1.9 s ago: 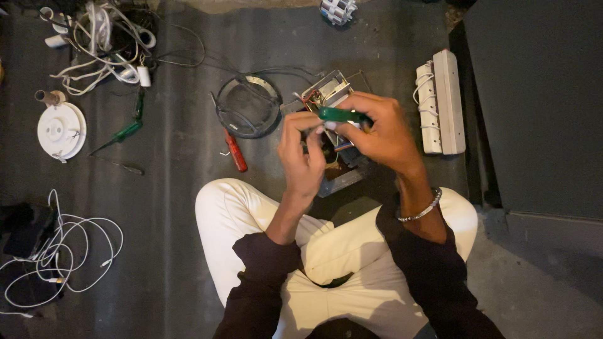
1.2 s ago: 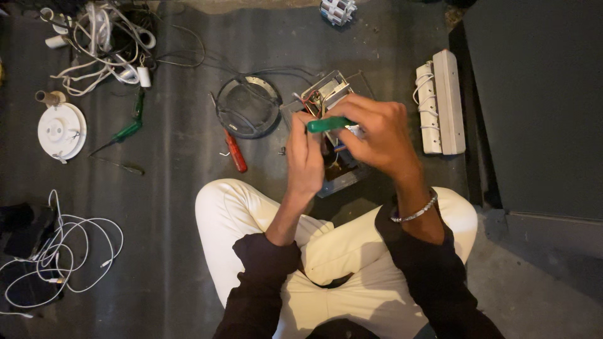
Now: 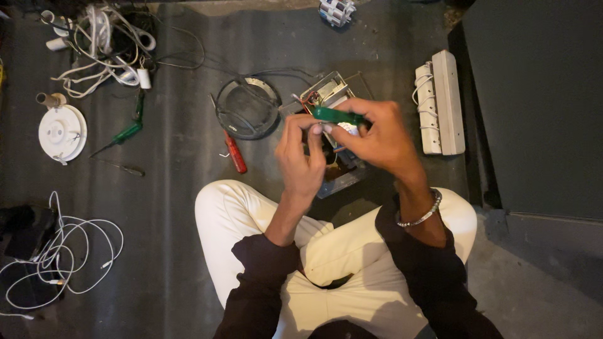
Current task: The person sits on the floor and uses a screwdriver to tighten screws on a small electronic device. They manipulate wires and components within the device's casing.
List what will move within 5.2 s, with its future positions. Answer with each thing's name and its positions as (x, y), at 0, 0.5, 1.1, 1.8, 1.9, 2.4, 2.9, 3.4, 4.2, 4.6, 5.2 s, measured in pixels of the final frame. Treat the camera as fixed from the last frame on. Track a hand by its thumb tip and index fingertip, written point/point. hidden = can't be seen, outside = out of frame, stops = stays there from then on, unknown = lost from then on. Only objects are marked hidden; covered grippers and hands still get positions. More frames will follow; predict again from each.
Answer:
green-handled screwdriver: (336, 115) (330, 121) (360, 92) (360, 92) (360, 92) (357, 95) (356, 98) (349, 99) (340, 102) (339, 105) (338, 107)
left hand: (318, 124)/(316, 124) (322, 123)/(322, 123) (317, 115)/(321, 113) (327, 119)/(333, 121) (326, 120)/(332, 120) (326, 122)/(330, 119) stops
right hand: (329, 128)/(330, 116) (334, 131)/(332, 110) (356, 100)/(360, 91) (357, 101)/(361, 93) (357, 100)/(362, 93) (354, 103)/(361, 95) (352, 106)/(359, 98) (350, 107)/(354, 98) (353, 115)/(346, 99) stops

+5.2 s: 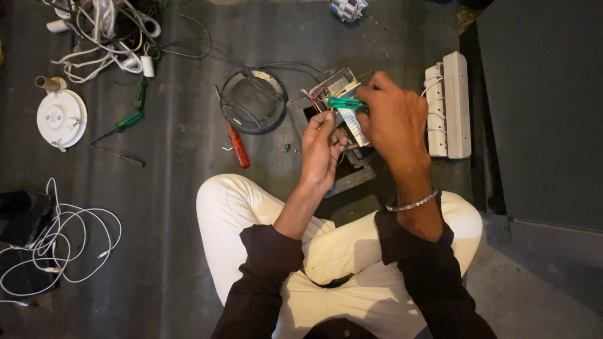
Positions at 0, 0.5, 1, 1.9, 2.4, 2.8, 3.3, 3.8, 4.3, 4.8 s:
green-handled screwdriver: (347, 103) (349, 105) (348, 105) (365, 95) (363, 95) (351, 108) (350, 109) (354, 106) (357, 101) (372, 88)
left hand: (329, 117)/(334, 116) (329, 118)/(334, 117) (329, 118)/(334, 117) (338, 120)/(340, 120) (332, 115)/(336, 117) (338, 122)/(345, 119) (337, 121)/(345, 121) (333, 120)/(344, 119) (328, 117)/(338, 119) (320, 117)/(331, 113)
right hand: (361, 115)/(357, 98) (363, 111)/(356, 98) (365, 112)/(361, 97) (365, 103)/(363, 88) (361, 104)/(362, 88) (347, 118)/(349, 103) (351, 115)/(348, 103) (349, 115)/(349, 102) (351, 109)/(353, 94) (361, 96)/(365, 84)

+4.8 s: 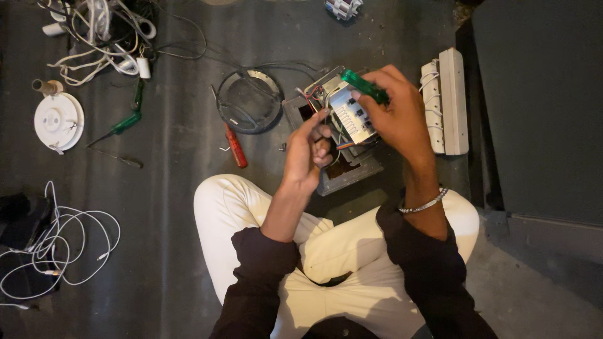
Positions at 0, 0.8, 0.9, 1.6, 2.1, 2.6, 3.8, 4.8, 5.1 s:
green-handled screwdriver: (365, 87) (362, 87) (362, 87) (361, 88) (358, 91) (358, 91) (347, 106) (345, 111) (345, 111)
left hand: (314, 117)/(326, 113) (317, 113)/(338, 112) (315, 110)/(341, 112) (310, 107)/(344, 113) (310, 106)/(346, 111) (311, 106)/(345, 110) (326, 113)/(336, 121) stops
right hand: (354, 95)/(358, 83) (354, 96)/(357, 85) (353, 96)/(358, 84) (353, 98)/(358, 85) (351, 102)/(356, 88) (352, 103)/(355, 88) (357, 114)/(350, 99) (341, 121)/(348, 105) (342, 119)/(348, 105)

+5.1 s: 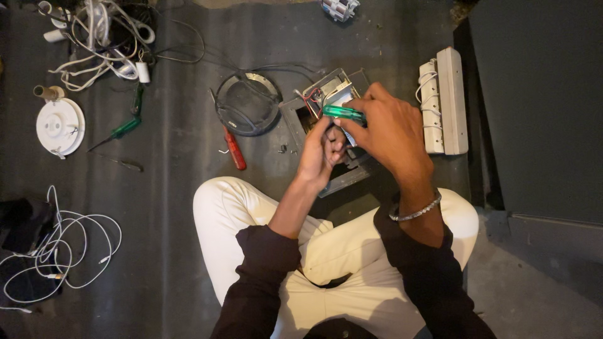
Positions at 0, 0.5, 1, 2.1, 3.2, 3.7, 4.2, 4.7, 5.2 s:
left hand: (325, 117)/(338, 126) (324, 116)/(339, 131) (326, 116)/(339, 127) (329, 117)/(338, 130) (334, 120)/(341, 130) (325, 116)/(337, 126) (323, 113)/(333, 140) (323, 114)/(328, 143) (325, 114)/(328, 142)
right hand: (341, 121)/(347, 107) (340, 122)/(346, 107) (341, 123)/(347, 109) (340, 123)/(346, 107) (342, 124)/(348, 109) (342, 124)/(347, 108) (349, 121)/(349, 107) (356, 122)/(349, 105) (356, 122)/(351, 104)

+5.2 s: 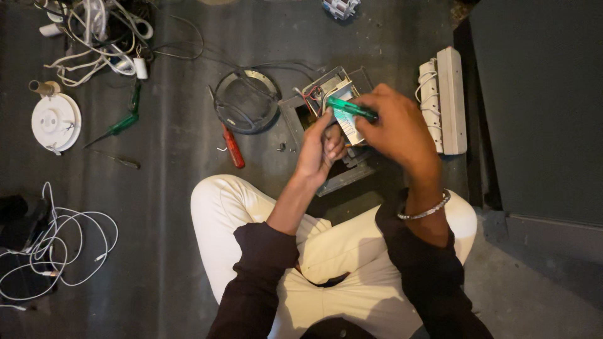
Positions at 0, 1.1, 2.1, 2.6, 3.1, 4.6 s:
green-handled screwdriver: (351, 108) (367, 96) (359, 100) (358, 108) (383, 85) (379, 84)
electronic device with white panel and wires: (350, 119) (351, 115) (349, 115) (352, 115) (361, 102) (352, 105)
left hand: (325, 112)/(328, 140) (334, 115)/(343, 118) (340, 147)/(338, 144) (334, 141)/(337, 131) (326, 121)/(328, 111) (344, 128)/(341, 118)
right hand: (357, 120)/(351, 101) (364, 111)/(367, 101) (337, 136)/(369, 102) (342, 159)/(365, 111) (363, 129)/(374, 100) (350, 138)/(375, 102)

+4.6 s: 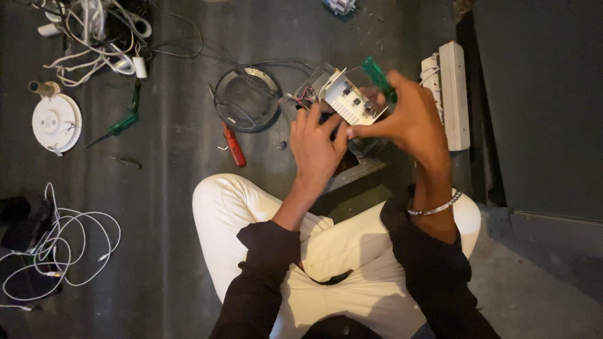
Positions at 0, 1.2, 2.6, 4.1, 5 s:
green-handled screwdriver: (380, 80) (371, 88) (362, 98) (360, 99) (364, 95)
left hand: (345, 125)/(341, 115) (327, 112)/(330, 112) (340, 116)/(342, 118) (344, 119)/(349, 113) (336, 115)/(342, 112)
right hand: (351, 135)/(375, 98) (351, 138)/(379, 109) (345, 129)/(359, 100) (347, 115)/(355, 101) (347, 119)/(360, 101)

